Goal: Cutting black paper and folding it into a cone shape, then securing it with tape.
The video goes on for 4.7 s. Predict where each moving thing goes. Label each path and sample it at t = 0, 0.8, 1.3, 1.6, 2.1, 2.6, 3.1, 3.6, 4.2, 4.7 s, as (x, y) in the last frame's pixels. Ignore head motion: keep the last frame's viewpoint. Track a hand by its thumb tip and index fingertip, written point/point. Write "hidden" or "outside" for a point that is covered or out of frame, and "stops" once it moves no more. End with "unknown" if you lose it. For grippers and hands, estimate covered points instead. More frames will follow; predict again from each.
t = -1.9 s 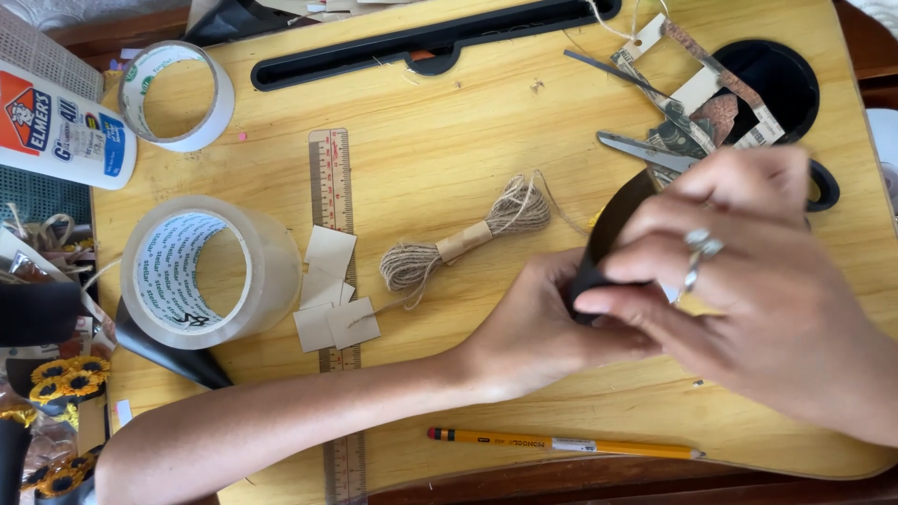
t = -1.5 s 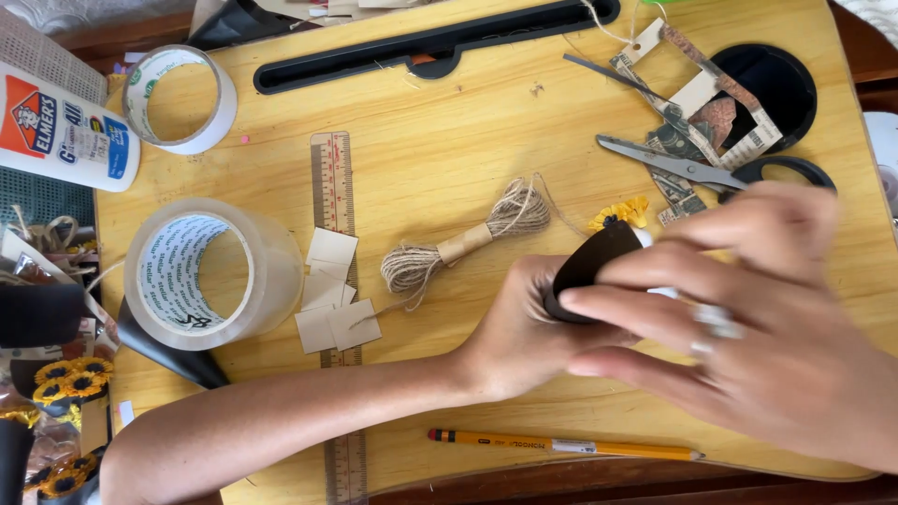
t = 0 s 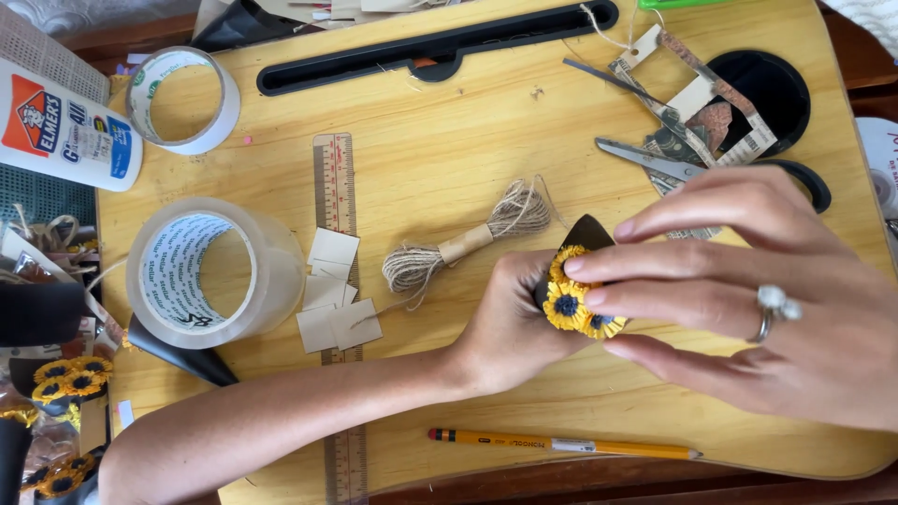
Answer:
black paper sheet: (584, 238) (572, 179) (600, 267) (605, 251) (547, 176) (548, 203) (568, 134) (690, 112) (683, 148) (689, 147)
yellow sunflowers on a white foam ball: (578, 299) (575, 243) (659, 197) (690, 209) (625, 238) (643, 268) stops
black-handled scissors: (697, 173) (697, 173) (697, 173) (697, 173) (697, 173) (733, 192) (766, 213) (710, 389) (708, 333) (709, 328)
left hand: (618, 320)/(601, 315) (639, 273)/(607, 283) (588, 272)/(595, 207) (555, 279)/(561, 235) (443, 197)/(454, 226) (521, 256)/(492, 170) (548, 221)/(503, 120) (621, 235)/(557, 143) (627, 263)/(572, 177) (629, 265)/(578, 175)
right hand: (610, 337)/(588, 291) (621, 253)/(585, 221) (679, 216)/(665, 147) (720, 228)/(707, 174) (646, 246)/(623, 194) (792, 239)/(793, 191) (796, 246)/(792, 200) (673, 453)/(634, 319) (669, 412)/(625, 351) (659, 404)/(628, 355)

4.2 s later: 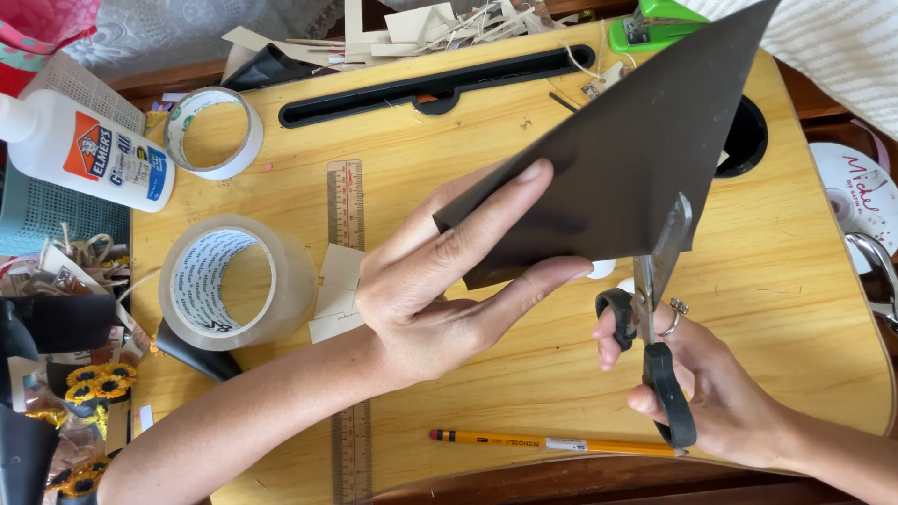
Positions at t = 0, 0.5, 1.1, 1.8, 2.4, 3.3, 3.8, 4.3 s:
black paper sheet: (617, 161) (624, 161) (637, 168) (665, 189) (666, 222) (670, 246) (538, 258) (526, 331)
black-handled scissors: (650, 309) (651, 307) (650, 297) (667, 292) (687, 289) (724, 269) (793, 244) hidden
left hand: (587, 257)/(532, 183) (590, 260)/(536, 182) (591, 262)/(542, 195) (613, 278)/(569, 207) (607, 285)/(595, 229) (621, 297)/(616, 240) (481, 312)/(509, 237) (475, 426)/(496, 319)
right hand: (637, 394)/(603, 347) (630, 389)/(605, 351) (614, 362)/(606, 344) (622, 362)/(619, 335) (634, 362)/(619, 317) (653, 339)/(642, 327) (783, 292)/(788, 268) unknown

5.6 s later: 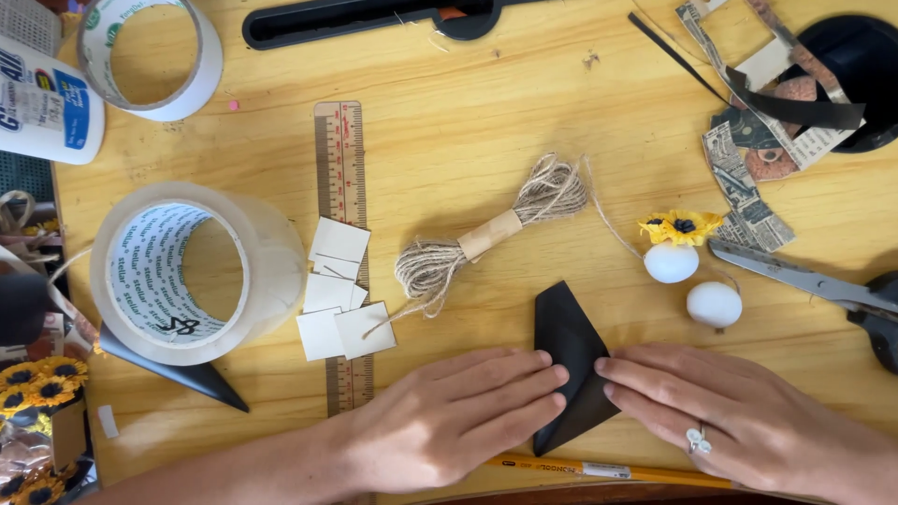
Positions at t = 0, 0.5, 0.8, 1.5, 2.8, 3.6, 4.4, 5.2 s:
black paper sheet: (572, 368) (555, 357) (548, 360) (582, 315) (547, 316) (538, 369) (537, 371) (548, 367)
yellow pencil: (596, 471) (596, 471) (596, 471) (596, 471) (596, 471) (596, 471) (596, 471) (568, 466)
left hand: (524, 425)/(557, 401) (510, 430)/(546, 388) (502, 437)/(538, 393) (564, 373)/(583, 347) (494, 427)/(471, 405) (490, 473)/(552, 449) (496, 485)/(561, 442) (444, 473)/(470, 422)
right hand: (658, 423)/(611, 387) (594, 385)/(577, 361) (560, 360)/(562, 348) (649, 349)/(638, 294) (593, 367)/(555, 344) (561, 369)/(519, 349) (560, 369)/(525, 336) (605, 459)/(557, 417)

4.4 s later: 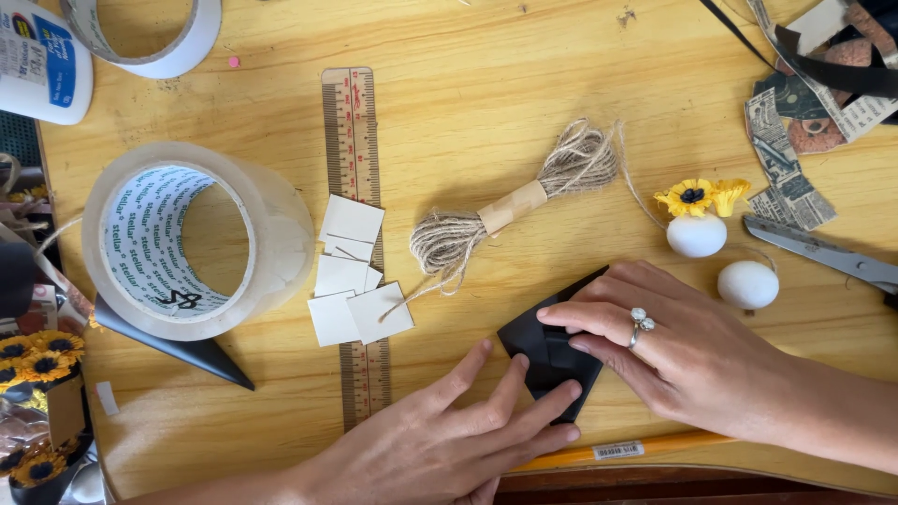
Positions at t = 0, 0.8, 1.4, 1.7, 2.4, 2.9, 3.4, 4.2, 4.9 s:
black paper sheet: (554, 351) (565, 346) (583, 340) (582, 338) (584, 338) (584, 338) (582, 339) (594, 341) (596, 366)
yellow pencil: (606, 452) (586, 448) (585, 454) (594, 453) stops
left hand: (508, 466)/(578, 424) (460, 454)/(486, 402) (501, 459)/(555, 397) (510, 454)/(563, 383) (495, 468)/(573, 393) (498, 450)/(578, 382) (502, 448)/(581, 384) (574, 372)/(562, 348) (552, 390)/(621, 332)
right hand: (579, 349)/(543, 314) (624, 441)/(574, 398) (597, 453)/(560, 402) (600, 453)/(570, 402) (621, 465)/(573, 417) (610, 454)/(565, 431) (616, 464)/(573, 443) (608, 464)/(566, 418) (654, 447)/(676, 362)

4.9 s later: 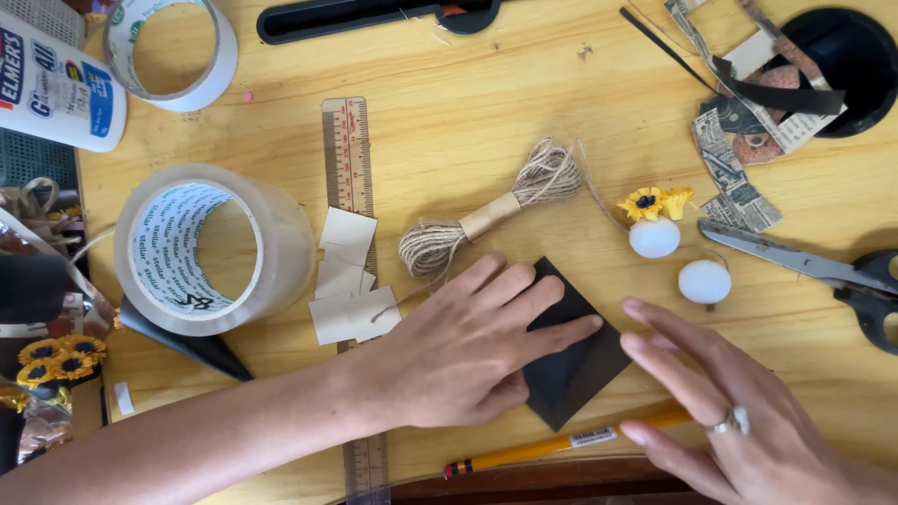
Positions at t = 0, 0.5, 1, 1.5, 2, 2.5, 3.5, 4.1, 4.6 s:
black paper sheet: (571, 353) (536, 338) (631, 318) (728, 286) (888, 275) outside outside outside outside
black-handled scissors: (824, 269) (824, 269) (824, 269) (825, 271) (867, 350) (776, 431) (782, 405) (784, 405) (783, 395)
left hand: (533, 379)/(592, 321) (536, 365)/(520, 342) (603, 340)/(638, 297) (691, 325)/(737, 239) (789, 284)/outside outside outside outside outside
right hand: (627, 428)/(635, 341) (568, 396)/(589, 286) (744, 322)/(778, 233) outside (867, 365)/(828, 338) outside/(704, 391) (754, 504)/(727, 411) (727, 477)/(720, 419) (706, 444)/(703, 398)

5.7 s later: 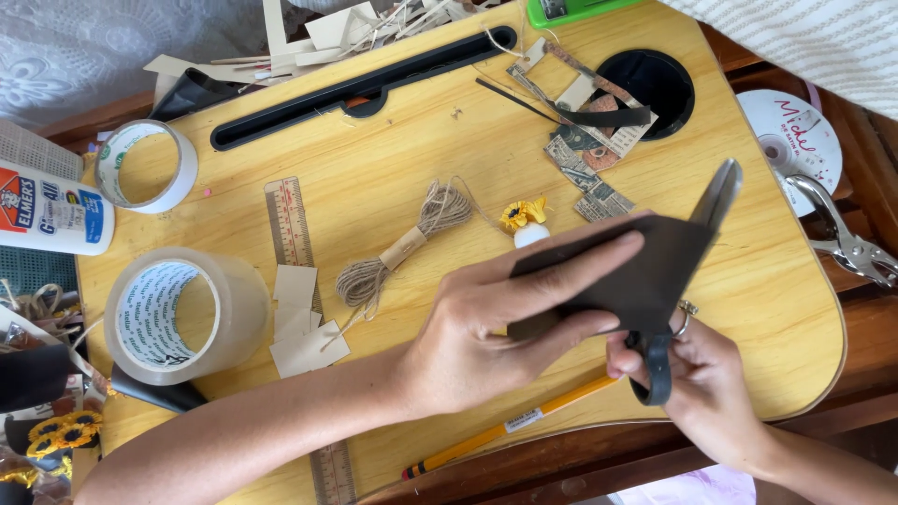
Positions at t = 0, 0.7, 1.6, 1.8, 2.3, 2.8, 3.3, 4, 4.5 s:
black paper sheet: (631, 274) (475, 325) (448, 292) (455, 269) (456, 323) (439, 290) (461, 321) (461, 328) (449, 351)
black-handled scissors: (671, 320) (729, 262) (702, 257) stops
left hand: (613, 321)/(625, 242) (456, 369)/(457, 283) (442, 331)/(449, 267) (437, 323)/(421, 247) (421, 308)/(406, 253) (422, 300)/(430, 285) (433, 316)/(421, 312) (428, 329)/(428, 270) (406, 386)/(418, 375)
right hand: (618, 359)/(618, 348) (784, 317)/(783, 278) (489, 306)/(479, 293) (518, 312)/(506, 288) (513, 322)/(507, 260) (515, 302)/(482, 265) (533, 327)/(521, 261) (494, 342)/(489, 302) (485, 338)/(461, 320)

